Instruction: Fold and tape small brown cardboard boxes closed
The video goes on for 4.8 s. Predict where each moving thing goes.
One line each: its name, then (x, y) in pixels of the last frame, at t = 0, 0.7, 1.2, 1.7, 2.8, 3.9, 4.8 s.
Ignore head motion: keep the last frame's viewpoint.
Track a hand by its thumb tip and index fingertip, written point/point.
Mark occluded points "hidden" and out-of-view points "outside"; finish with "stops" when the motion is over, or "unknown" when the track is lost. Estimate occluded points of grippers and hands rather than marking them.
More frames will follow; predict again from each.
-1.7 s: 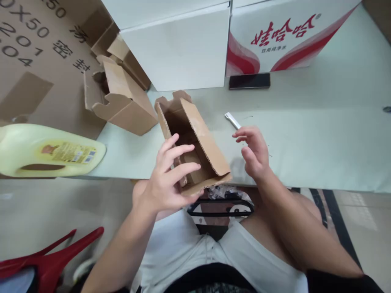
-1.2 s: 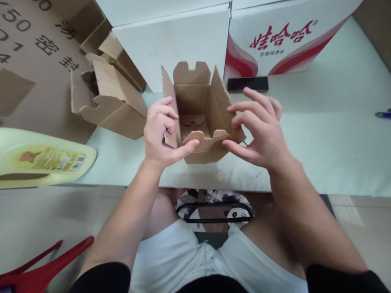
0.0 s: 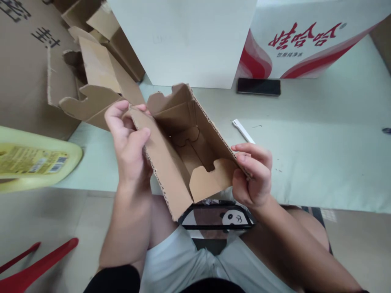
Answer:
small brown cardboard box: (186, 151) (193, 148) (192, 150) (197, 150) (198, 139) (216, 109) (213, 130)
left hand: (153, 136)/(126, 106) (148, 142)/(132, 114) unknown
right hand: (241, 170)/(234, 158) (245, 158)/(258, 133) (228, 166)/(230, 145) (228, 184)/(214, 163) (227, 173)/(216, 159) (250, 157)/(244, 127) (244, 147)/(246, 137)

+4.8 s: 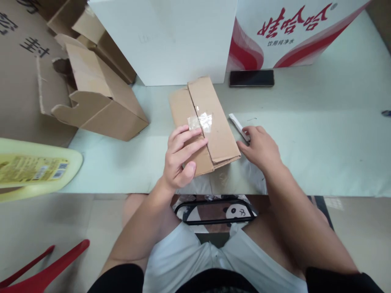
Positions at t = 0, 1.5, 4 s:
small brown cardboard box: (203, 126) (209, 132) (210, 115)
white utility knife: (239, 129) (254, 153) hidden
left hand: (194, 162)/(209, 141) (231, 184)/(229, 150) (174, 139)/(171, 136)
right hand: (240, 141)/(241, 131) (233, 142)/(228, 139) (243, 136)/(238, 114)

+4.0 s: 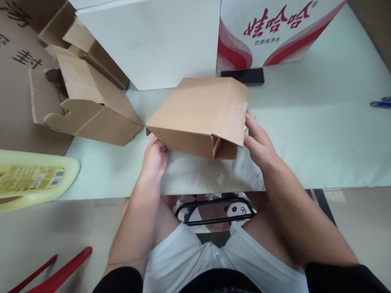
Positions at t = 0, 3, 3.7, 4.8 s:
small brown cardboard box: (200, 116) (195, 151) (207, 103) outside
left hand: (167, 142)/(164, 138) (149, 134)/(162, 137) (168, 128)/(170, 127) (183, 143)/(181, 147)
right hand: (232, 134)/(227, 113) (235, 141)/(226, 140) (296, 105)/(248, 118) (352, 60)/(389, 52)

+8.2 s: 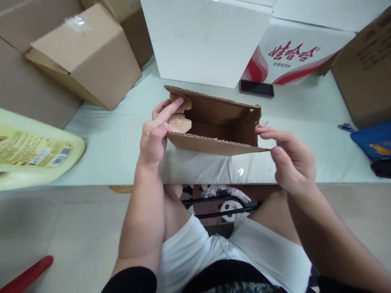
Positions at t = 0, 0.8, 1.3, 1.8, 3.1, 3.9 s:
small brown cardboard box: (214, 124) (217, 122) (214, 129) (224, 104) (231, 128) (227, 126)
white utility knife: (260, 130) (260, 130) (260, 130) (260, 130) (261, 141) (256, 144)
left hand: (168, 115)/(184, 124) (190, 124)/(178, 100) (198, 137)/(194, 113) unknown
right hand: (270, 149)/(258, 140) (252, 141)/(272, 114) (250, 140)/(242, 128) (266, 148)/(266, 118) (261, 147)/(263, 144) (253, 158)/(245, 142)

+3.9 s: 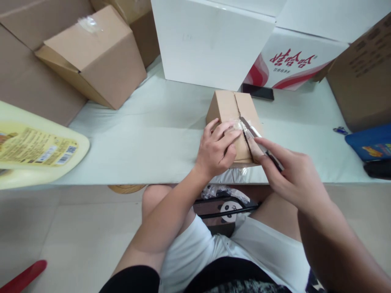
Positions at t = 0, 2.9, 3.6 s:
small brown cardboard box: (233, 126) (238, 115) (247, 115)
white utility knife: (261, 144) (257, 163) (257, 163)
left hand: (233, 145)/(241, 132) (206, 125)/(205, 121) (219, 141)/(208, 132)
right hand: (261, 156)/(252, 141) (250, 142)/(267, 119) (261, 139)/(278, 120)

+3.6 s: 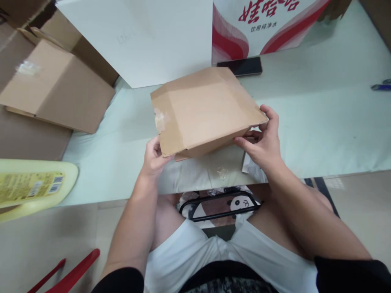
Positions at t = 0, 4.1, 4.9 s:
small brown cardboard box: (208, 112) (345, 8) (345, 8)
left hand: (174, 154)/(170, 142) (144, 129)/(148, 130) (60, 149)/(66, 161)
right hand: (233, 137)/(258, 105) (284, 104)/(283, 99) (6, 114)/(4, 113)

